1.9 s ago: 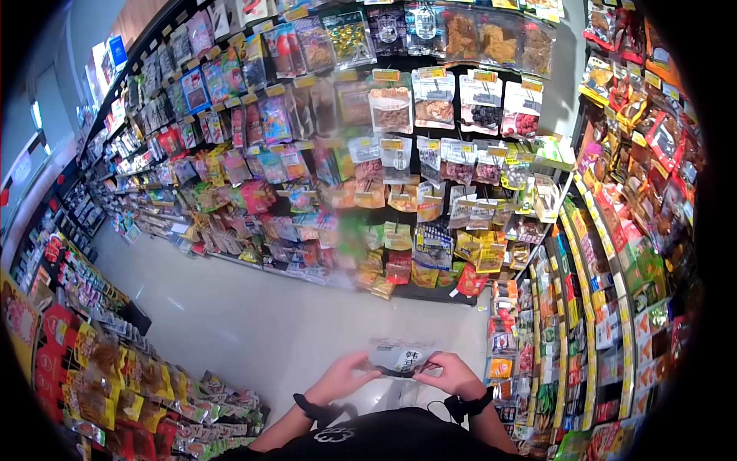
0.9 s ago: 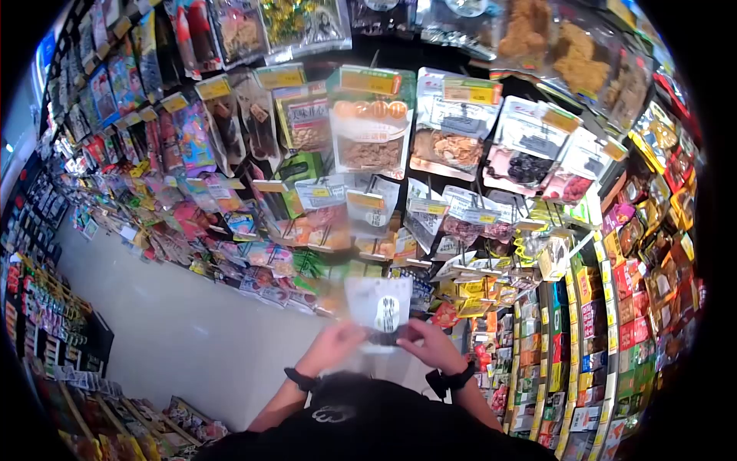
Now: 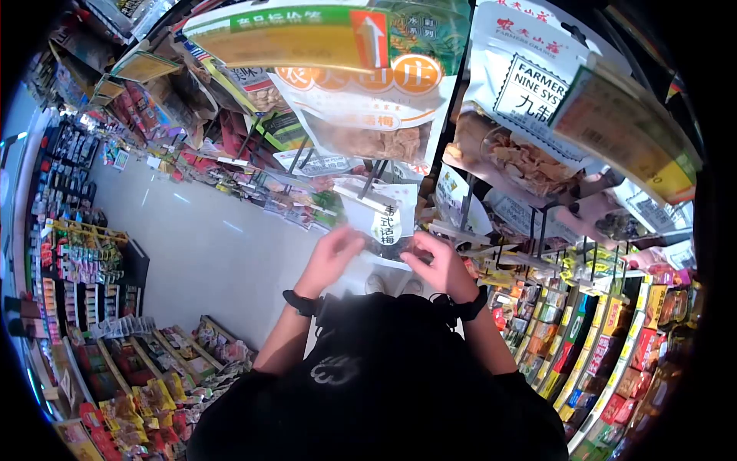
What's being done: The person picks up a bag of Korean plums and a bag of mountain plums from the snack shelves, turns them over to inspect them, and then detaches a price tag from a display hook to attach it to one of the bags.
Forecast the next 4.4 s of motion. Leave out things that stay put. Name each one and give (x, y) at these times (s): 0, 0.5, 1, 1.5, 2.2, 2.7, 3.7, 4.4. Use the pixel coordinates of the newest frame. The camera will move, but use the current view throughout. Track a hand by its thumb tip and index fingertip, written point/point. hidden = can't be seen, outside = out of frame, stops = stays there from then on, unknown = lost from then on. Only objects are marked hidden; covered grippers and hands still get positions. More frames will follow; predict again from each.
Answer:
white Korean plum bag: (382, 221) (384, 220) (389, 204) (382, 194) stops
white dried tangerine peel bag: (524, 109) (524, 109) (524, 109) (524, 109) (564, 110) (543, 81) (543, 55) (539, 52)
pistachio bag with flag pattern: (253, 83) (253, 83) (253, 83) (253, 83) (274, 56) (270, 31) (284, 12) (253, 11)
left hand: (361, 241)/(359, 240) (365, 241)/(363, 235) (363, 222)/(364, 215) (325, 242)/(335, 227) (254, 117)/(260, 83) (287, 88)/(287, 33) (297, 75)/(299, 24) (282, 87)/(285, 42)
right hand: (404, 256)/(406, 242) (408, 251)/(409, 239) (406, 242)/(411, 225) (412, 271)/(409, 258) (506, 166)/(522, 110) (520, 111)/(567, 58) (514, 70)/(553, 23) (505, 103)/(523, 62)

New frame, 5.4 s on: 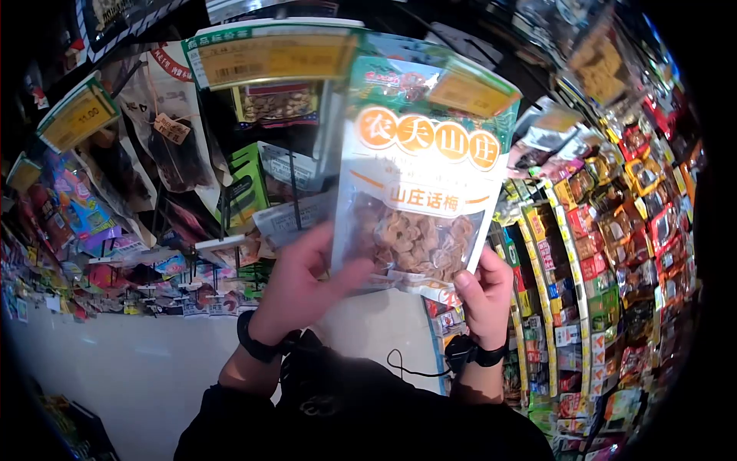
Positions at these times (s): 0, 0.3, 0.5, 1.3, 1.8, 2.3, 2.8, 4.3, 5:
green, white and orange mountain plum bag: (420, 179) (451, 212) (465, 220) outside outside outside outside hidden hidden
left hand: (365, 263)/(367, 221) (406, 299)/(407, 260) (410, 290)/(417, 257) outside outside outside outside unknown
right hand: (455, 269)/(457, 239) (494, 348)/(490, 337) (489, 406)/(487, 398) outside outside outside outside unknown

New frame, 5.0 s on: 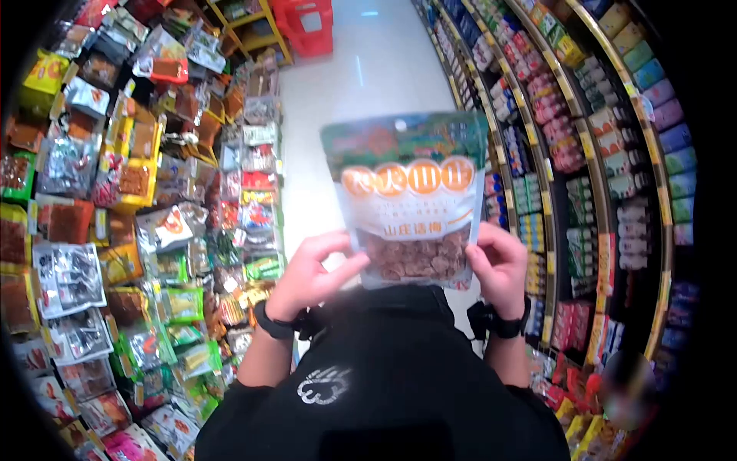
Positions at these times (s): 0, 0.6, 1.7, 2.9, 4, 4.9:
green, white and orange mountain plum bag: (411, 202) (393, 47) outside outside stops
left hand: (364, 258)/(358, 256) (376, 51)/(370, 53) outside outside outside outside
right hand: (467, 247)/(466, 246) (448, 34)/(450, 36) outside outside outside outside

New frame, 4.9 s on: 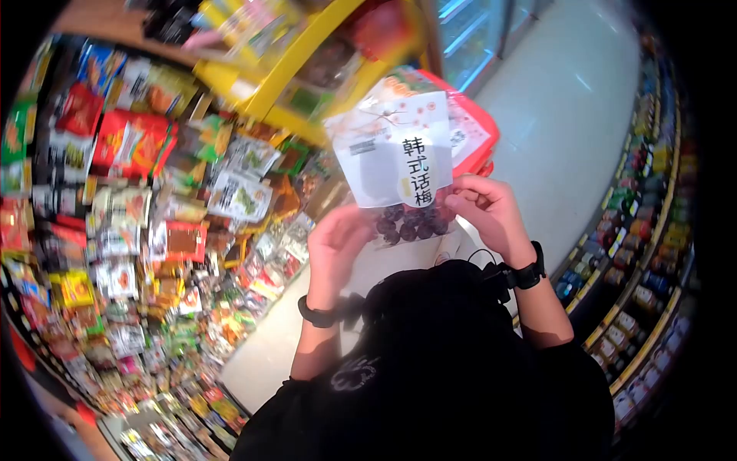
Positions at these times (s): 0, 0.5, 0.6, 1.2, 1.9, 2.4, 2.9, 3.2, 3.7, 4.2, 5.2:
white Korean plum bag: (397, 167) (257, 339) (250, 366) (239, 417) (213, 410) (232, 447) outside (230, 455) (216, 451) (218, 451) (220, 460)
left hand: (364, 226)/(362, 203) (269, 376)/(262, 366) (262, 398)/(256, 389) (254, 437)/(249, 430) (228, 427)/(225, 425) (246, 456)/(243, 456) outside outside (224, 457)/(223, 457) (226, 457)/(225, 457) outside
right hand: (451, 198)/(442, 189) (291, 343)/(281, 334) (274, 370)/(264, 361) (240, 411)/(233, 407) (206, 398)/(199, 396) (223, 437)/(220, 438) (226, 458)/(225, 458) (223, 448)/(221, 449) (209, 444)/(210, 444) (217, 448)/(218, 447) (219, 459)/(220, 459)

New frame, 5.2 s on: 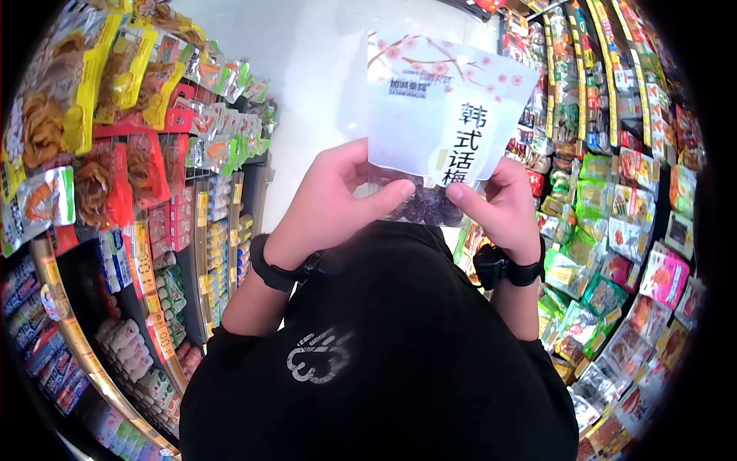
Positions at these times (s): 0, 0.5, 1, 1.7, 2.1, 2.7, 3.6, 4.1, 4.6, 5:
white Korean plum bag: (443, 129) outside outside hidden hidden hidden hidden hidden hidden hidden
left hand: (406, 184)/(413, 150) (469, 27)/(467, 20) outside outside outside unknown
right hand: (449, 188)/(443, 163) (514, 23)/(500, 13) outside outside outside unknown

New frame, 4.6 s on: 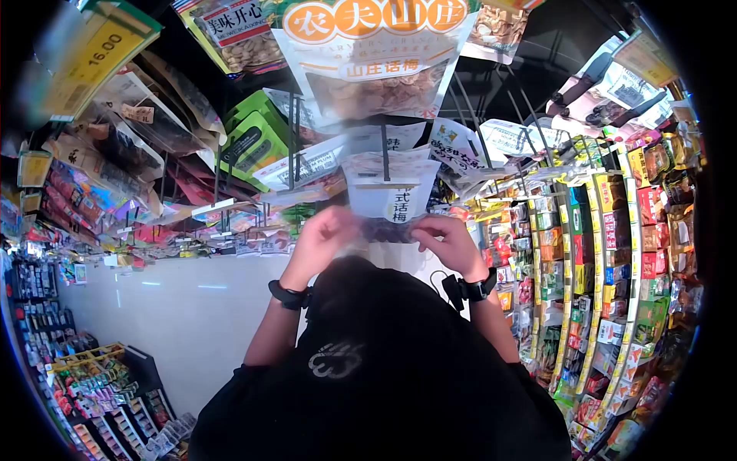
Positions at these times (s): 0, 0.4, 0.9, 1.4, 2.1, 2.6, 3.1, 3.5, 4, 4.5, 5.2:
white Korean plum bag: (388, 196) (389, 198) (384, 193) (384, 177) stops
left hand: (355, 230)/(356, 217) (357, 227)/(358, 216) (349, 208)/(349, 199) (342, 222)/(340, 213) (339, 305)/(342, 301) (366, 286)/(372, 276) (337, 266)/(345, 256) (305, 186)/(307, 165) (318, 161)/(302, 123) (333, 144)/(323, 123) (337, 131)/(313, 91)
right hand: (416, 232)/(410, 227) (418, 230)/(414, 226) (410, 226)/(409, 207) (422, 263)/(419, 256) (450, 368)/(447, 366) (475, 341)/(471, 334) (468, 247)/(463, 236) (451, 182)/(453, 164) (455, 150)/(470, 132) (441, 117)/(450, 114) (439, 91)/(443, 83)

